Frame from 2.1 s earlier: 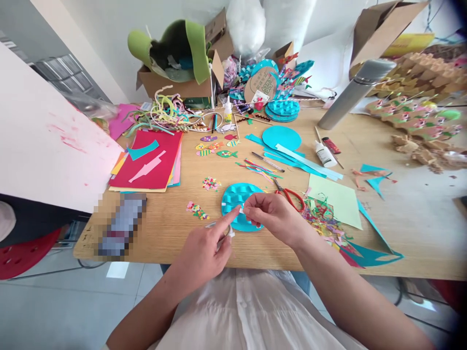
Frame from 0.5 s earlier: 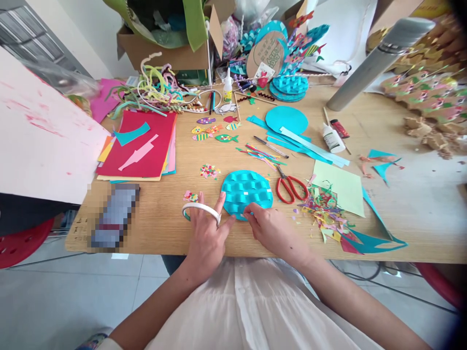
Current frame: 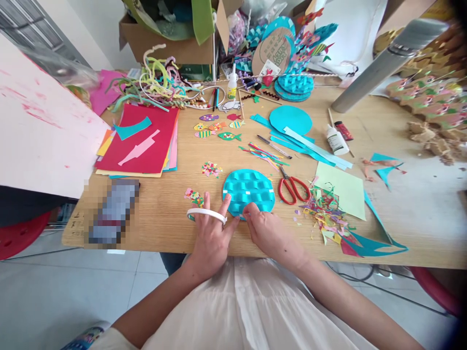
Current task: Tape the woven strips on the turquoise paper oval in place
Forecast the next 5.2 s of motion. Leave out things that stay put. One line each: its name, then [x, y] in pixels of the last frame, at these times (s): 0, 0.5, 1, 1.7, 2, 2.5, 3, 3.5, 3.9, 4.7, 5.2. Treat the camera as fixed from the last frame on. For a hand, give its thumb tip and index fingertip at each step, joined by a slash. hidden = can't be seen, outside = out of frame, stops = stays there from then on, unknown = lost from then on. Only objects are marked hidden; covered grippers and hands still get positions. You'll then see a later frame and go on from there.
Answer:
white tape roll: [207, 216] [207, 215] [207, 215] [207, 214] [208, 214] [209, 213] [212, 213] [213, 215] [211, 213] [210, 212] [223, 213]
left hand: [226, 227]/[246, 216] [227, 228]/[244, 218] [227, 227]/[242, 218] [229, 227]/[243, 217] [227, 226]/[243, 218] [228, 227]/[243, 217] [230, 226]/[242, 217] [231, 227]/[243, 217] [228, 226]/[242, 215] [222, 226]/[243, 216] [233, 240]/[262, 232]
right hand: [247, 216]/[246, 217] [247, 216]/[246, 216] [245, 216]/[243, 216] [244, 215]/[244, 216] [244, 215]/[244, 216] [244, 214]/[244, 216] [244, 215]/[245, 216] [251, 217]/[245, 220] [278, 212]/[268, 209] [275, 230]/[260, 217] [252, 224]/[239, 220]

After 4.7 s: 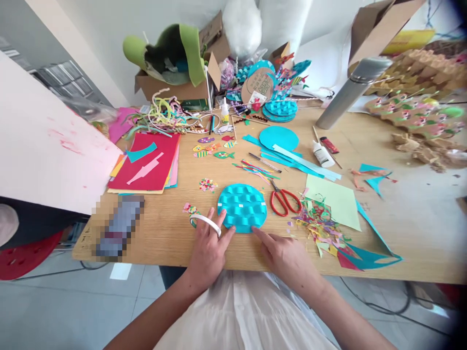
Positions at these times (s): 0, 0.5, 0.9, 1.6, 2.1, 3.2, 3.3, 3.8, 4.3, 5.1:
white tape roll: [206, 225] [215, 224] [221, 231] [232, 255] [229, 231] [228, 236] [229, 238] [233, 247] [233, 245] [215, 226]
red-handled scissors: [282, 198] [282, 198] [282, 198] [282, 198] [279, 200] [278, 259] [272, 259] [274, 268] [274, 266] [274, 248]
small white tape piece: hidden hidden hidden hidden hidden hidden hidden hidden [251, 226] [249, 213]
left hand: [217, 238]/[237, 228] [225, 251]/[251, 242] [232, 261]/[251, 264] [247, 250]/[245, 243] [225, 227]/[226, 206] [231, 237]/[232, 220] [233, 240]/[234, 224] [237, 251]/[241, 234] [238, 250]/[242, 234] [223, 234]/[220, 209]
right hand: [268, 242]/[254, 229] [236, 231]/[226, 229] [239, 237]/[240, 246] [263, 239]/[256, 243] [285, 199]/[287, 202] [259, 263]/[261, 257] [252, 263]/[258, 258] [257, 269]/[259, 268] [256, 267]/[264, 267] [266, 243]/[264, 244]

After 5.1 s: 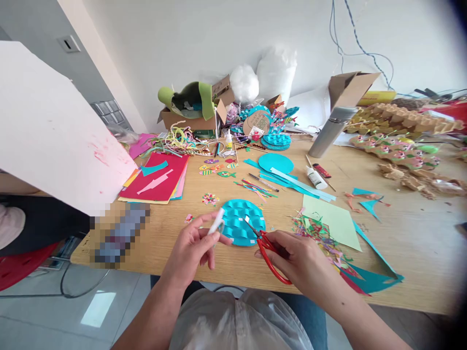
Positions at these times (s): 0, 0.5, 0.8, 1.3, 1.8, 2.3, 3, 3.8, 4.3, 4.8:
white tape roll: [215, 227] [202, 213] [209, 215] [200, 207] [206, 206] [208, 200] [194, 177] [215, 184] [202, 183] [205, 194]
red-handled scissors: [269, 251] [256, 249] [255, 251] [274, 227] [283, 209] [276, 204] stops
small white tape piece: [247, 219] [231, 229] [229, 234] [222, 214] [229, 210] [229, 202] [234, 194] [233, 199] stops
left hand: [221, 231]/[220, 214] [228, 224]/[197, 186] [231, 229]/[210, 190] [223, 210]/[200, 182] [226, 206]/[206, 185] [227, 199]/[207, 180] [218, 186]/[208, 162] [222, 190]/[221, 170] [204, 164]/[206, 156] [224, 200]/[230, 185]
right hand: [261, 247]/[260, 250] [254, 248]/[261, 251] [253, 248]/[260, 254] [271, 223]/[278, 227] [290, 206]/[291, 216] [228, 205]/[232, 210] [237, 195]/[238, 197] [235, 200]/[236, 201] stops

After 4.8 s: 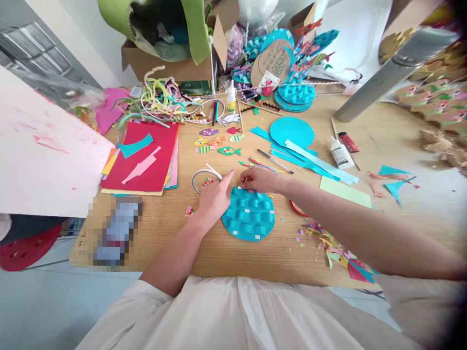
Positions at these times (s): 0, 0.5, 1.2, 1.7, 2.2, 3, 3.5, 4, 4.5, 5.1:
turquoise woven paper oval: [248, 214] [248, 214] [248, 214] [248, 214] [248, 214] [248, 214] [248, 214] [248, 214] [248, 216] [241, 223]
white tape roll: [205, 182] [208, 182] [209, 182] [210, 183] [213, 181] [215, 180] [212, 181] stops
right hand: [243, 188]/[242, 190] [244, 186]/[246, 191] [243, 187]/[245, 193] [243, 188]/[244, 191] [242, 189]/[247, 195] [240, 188]/[244, 193] [241, 188]/[243, 192] [254, 179]/[245, 170] [253, 183]/[246, 174] [250, 189]/[244, 178]

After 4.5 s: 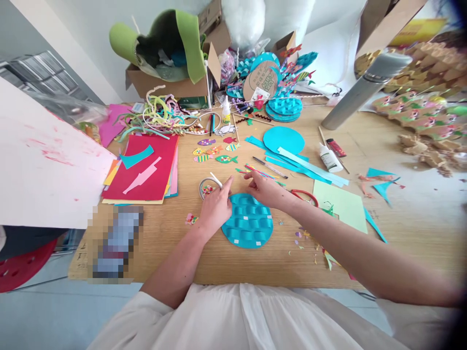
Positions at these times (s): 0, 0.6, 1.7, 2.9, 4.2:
turquoise woven paper oval: [247, 221] [241, 228] [237, 234] [244, 246] [244, 247]
white tape roll: [210, 190] [210, 189] [210, 193] [216, 205] [221, 207]
left hand: [226, 200]/[231, 178] [226, 201]/[232, 178] [227, 206]/[232, 184] [235, 211]/[238, 195] [238, 214]/[243, 196]
right hand: [250, 189]/[243, 180] [248, 195]/[241, 184] [258, 208]/[252, 195] [257, 215]/[255, 198] [247, 214]/[247, 220]

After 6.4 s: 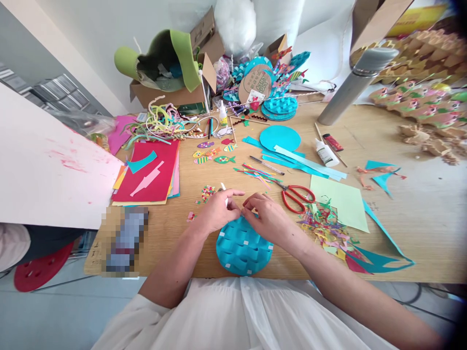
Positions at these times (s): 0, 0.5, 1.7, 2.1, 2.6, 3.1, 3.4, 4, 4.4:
turquoise woven paper oval: [244, 244] [245, 244] [247, 235] stops
white tape roll: [225, 200] [224, 198] [208, 189] [225, 192] [223, 201] [226, 199] [228, 197] [223, 194] [225, 191]
red-handled scissors: [294, 195] [294, 195] [294, 195] [293, 194] [293, 192] [296, 187] [293, 190] [302, 195] [313, 190]
left hand: [239, 214]/[246, 195] [240, 215]/[246, 197] [233, 200]/[231, 180] [227, 188]/[219, 173] [233, 198]/[233, 181] [235, 195]/[236, 188] [232, 192]/[234, 186] [228, 191]/[228, 184] [233, 188]/[230, 180]
right hand: [245, 208]/[244, 217] [247, 205]/[251, 220] [245, 206]/[247, 208] [298, 193]/[301, 195] [307, 192]/[304, 194] [290, 186]/[294, 192] [290, 191]/[298, 191] [297, 199]/[307, 190] [308, 194]/[320, 182]

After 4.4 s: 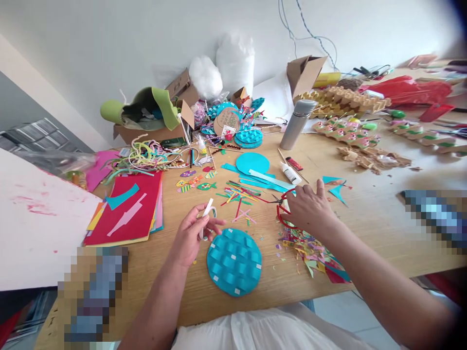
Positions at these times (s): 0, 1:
white tape roll: [207, 219] [251, 187]
left hand: [213, 215]/[211, 207] [259, 190]/[252, 179]

